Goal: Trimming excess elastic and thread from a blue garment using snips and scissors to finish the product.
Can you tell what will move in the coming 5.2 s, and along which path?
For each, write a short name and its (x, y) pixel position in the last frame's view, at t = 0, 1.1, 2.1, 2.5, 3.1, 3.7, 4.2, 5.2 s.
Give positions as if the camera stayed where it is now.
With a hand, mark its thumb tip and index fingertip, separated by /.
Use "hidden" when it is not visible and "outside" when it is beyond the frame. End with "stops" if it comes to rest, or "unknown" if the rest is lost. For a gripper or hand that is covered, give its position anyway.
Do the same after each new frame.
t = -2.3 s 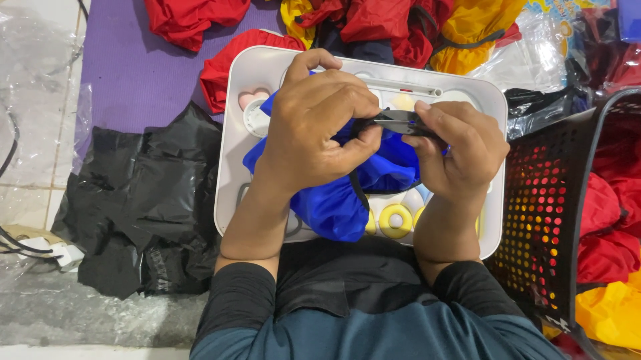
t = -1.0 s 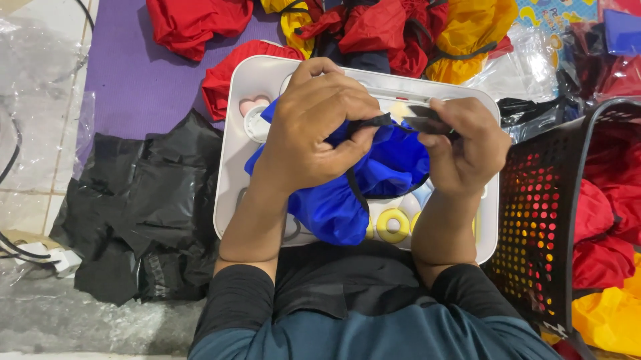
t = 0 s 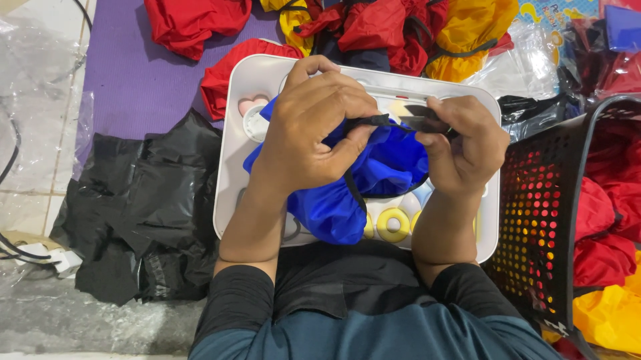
blue garment with black elastic trim: (343, 189) (345, 188) (354, 178) (352, 176) (376, 128) (417, 132) (432, 147) (424, 148)
black thread snips: (431, 120) (413, 126) (419, 125) (411, 119) (430, 127) (447, 166) (433, 188) (433, 188)
pink-handled scissors: hidden hidden hidden hidden (538, 185) (538, 185) (538, 185) (485, 187)
left hand: (372, 127)/(372, 118) (371, 131)/(370, 123) (367, 131)/(365, 121) (365, 129)/(362, 117) (342, 112)/(340, 92) (380, 79)/(382, 66) (419, 115)/(434, 98) (418, 101)/(416, 90)
right hand: (418, 129)/(437, 106) (404, 134)/(420, 117) (399, 134)/(422, 108) (392, 131)/(412, 107) (406, 141)/(452, 108) (428, 174)/(447, 162) (429, 189)/(440, 182) (447, 222)/(458, 222)

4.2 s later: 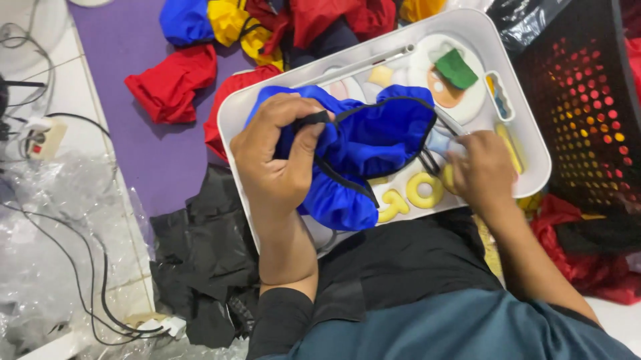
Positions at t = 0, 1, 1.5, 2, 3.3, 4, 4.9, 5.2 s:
blue garment with black elastic trim: (346, 155) (336, 161) (338, 162) (353, 160) (346, 173) stops
pink-handled scissors: (459, 130) (476, 142) (485, 142) (496, 92) (397, 132) (398, 129) (471, 112) (426, 134)
left hand: (321, 129)/(317, 113) (307, 120)/(297, 113) (299, 117)/(294, 108) (310, 122)/(308, 113) (331, 142)/(329, 124) (332, 139)/(329, 122) (328, 138)/(327, 127) (332, 141)/(331, 129)
right hand: (447, 153)/(457, 141) (494, 177)/(510, 171) (519, 182)/(507, 173) (495, 147)/(490, 124) (435, 167)/(434, 138) (433, 157)/(437, 137) (461, 166)/(490, 124) (449, 154)/(460, 134)

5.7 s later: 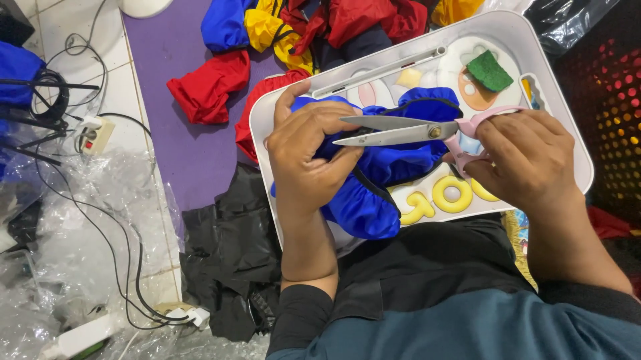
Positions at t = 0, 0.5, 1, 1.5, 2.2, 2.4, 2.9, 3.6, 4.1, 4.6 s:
pink-handled scissors: (436, 131) (432, 133) (433, 132) (444, 119) (432, 133) (433, 133) (435, 134) (445, 122) (436, 131) (427, 134)
right hand: (452, 147)/(472, 125) (459, 145)/(472, 130) (465, 144)/(477, 129) (468, 138)/(480, 128) (455, 156)/(464, 133) (455, 154)/(464, 133) (457, 152)/(467, 131) (462, 147)/(473, 131) (453, 158)/(465, 134) (446, 165)/(456, 137)

